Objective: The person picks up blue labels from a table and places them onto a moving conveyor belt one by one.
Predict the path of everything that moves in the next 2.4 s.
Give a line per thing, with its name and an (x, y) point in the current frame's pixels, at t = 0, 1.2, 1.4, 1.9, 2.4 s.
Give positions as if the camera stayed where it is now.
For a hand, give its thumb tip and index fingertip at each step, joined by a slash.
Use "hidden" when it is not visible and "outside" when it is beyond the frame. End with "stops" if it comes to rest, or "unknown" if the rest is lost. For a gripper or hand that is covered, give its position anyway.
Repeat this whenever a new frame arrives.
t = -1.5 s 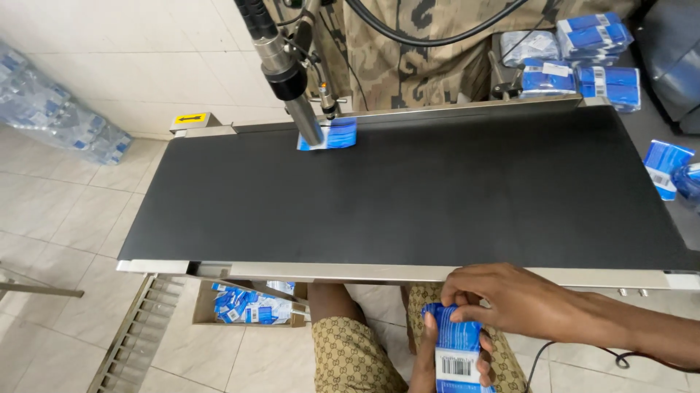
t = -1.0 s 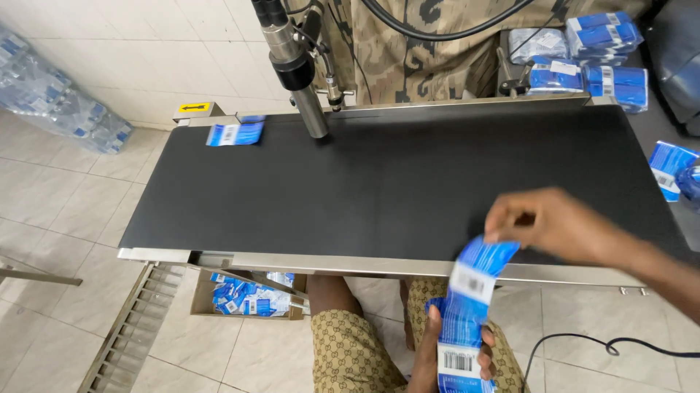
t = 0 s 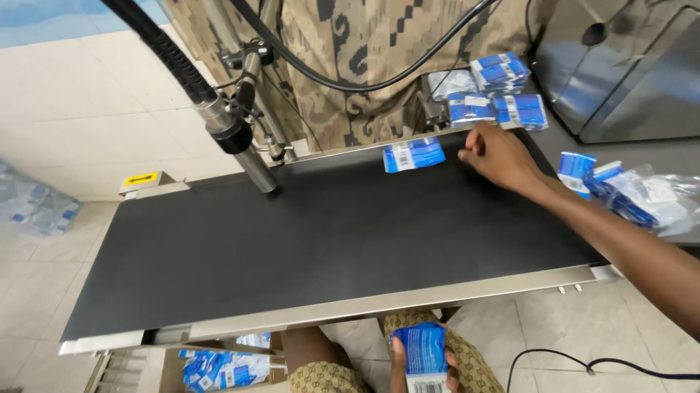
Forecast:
stack of blue labels: (424, 362) (435, 388) (432, 386) (426, 364) (422, 361)
blue barcode label: hidden (435, 353) (433, 345) (458, 161) (439, 151)
left hand: (396, 341)/(448, 344) (410, 346)/(464, 368) (408, 347)/(461, 369) (402, 344)/(454, 364) (398, 343)/(449, 362)
right hand: (461, 155)/(472, 152) (439, 322)/(437, 316) (442, 309)/(440, 310) (474, 151)/(483, 139) (468, 138)/(480, 138)

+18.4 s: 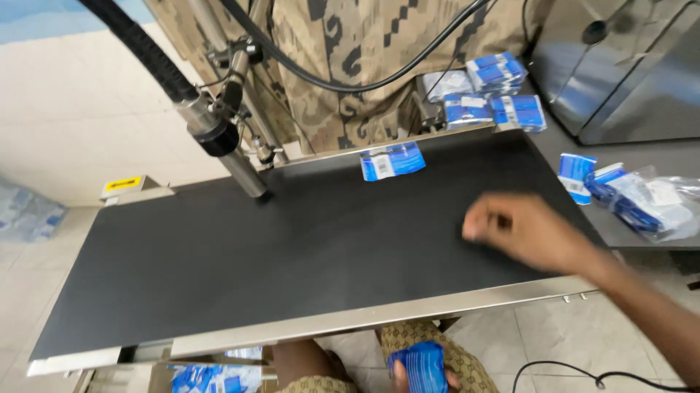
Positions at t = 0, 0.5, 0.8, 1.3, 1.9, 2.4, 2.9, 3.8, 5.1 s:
stack of blue labels: (422, 369) (431, 342) (469, 326) (453, 316) (379, 312) (384, 316) (477, 310) (470, 287) (430, 233)
blue barcode label: hidden (430, 332) (463, 298) (466, 278) (505, 145) (470, 123) (460, 127) (441, 155) (259, 178)
left hand: (396, 362)/(446, 358) (406, 288)/(458, 306) (442, 265)/(489, 291) (433, 276)/(483, 306) (351, 284)/(399, 266) (352, 291)/(404, 272) (490, 278)/(514, 314) (469, 242)/(524, 269) (408, 184)/(452, 211)
right hand: (467, 230)/(474, 234) (436, 296)/(433, 282) (478, 268)/(476, 265) (481, 239)/(473, 234) (536, 128)/(535, 122) (506, 106)/(506, 104) (489, 117)/(485, 110) (468, 144)/(470, 138) (442, 183)/(442, 185)

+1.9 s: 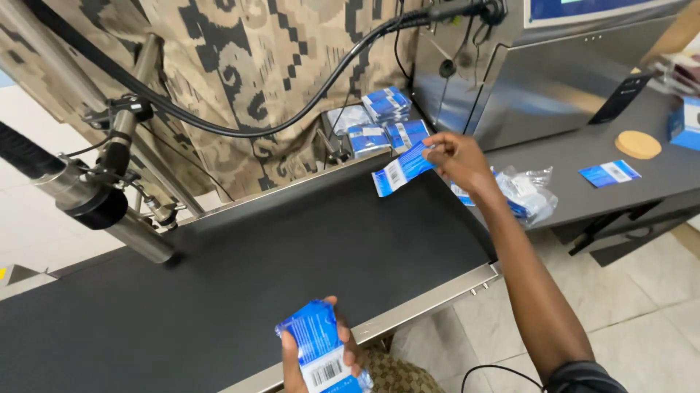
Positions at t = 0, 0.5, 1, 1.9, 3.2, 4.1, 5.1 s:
stack of blue labels: (320, 354) (325, 357) (406, 326) (397, 305) (355, 261) (340, 254) (350, 255)
blue barcode label: (402, 169) (371, 155) (363, 159) (353, 186) (166, 241) (166, 241) hidden
blue barcode label: hidden hidden hidden hidden (350, 242) (366, 196) (276, 208)
left hand: (287, 332)/(333, 300) (288, 339)/(337, 305) (409, 293)/(437, 321) (388, 263)/(438, 277) (326, 219)/(370, 237) (311, 221)/(348, 218) (324, 218)/(362, 224)
right hand: (425, 151)/(424, 146) (397, 136)/(397, 134) (386, 147)/(382, 141) (375, 172)/(376, 166) (358, 212)/(358, 214) (385, 176)/(385, 169) (352, 193)/(351, 198)

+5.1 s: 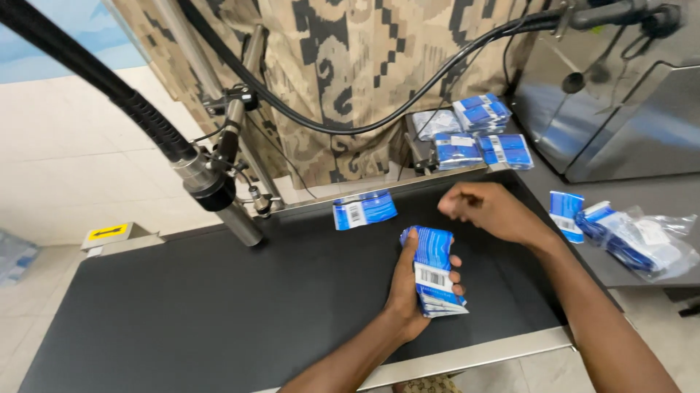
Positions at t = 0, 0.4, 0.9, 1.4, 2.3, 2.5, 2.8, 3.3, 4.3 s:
blue barcode label: hidden (435, 251) (447, 202) (448, 190) (315, 218) (315, 218) (315, 218) (315, 218) hidden
blue barcode label: hidden hidden hidden hidden (431, 258) (432, 251) (438, 229) (449, 200) (412, 198)
right hand: (444, 207)/(441, 211) (439, 218)/(439, 219) (462, 181)/(466, 184) (476, 182)/(474, 186) (437, 232)/(437, 228) (441, 223)/(439, 222) (449, 207)/(446, 201) (474, 183)/(466, 182) (469, 189)/(468, 183)

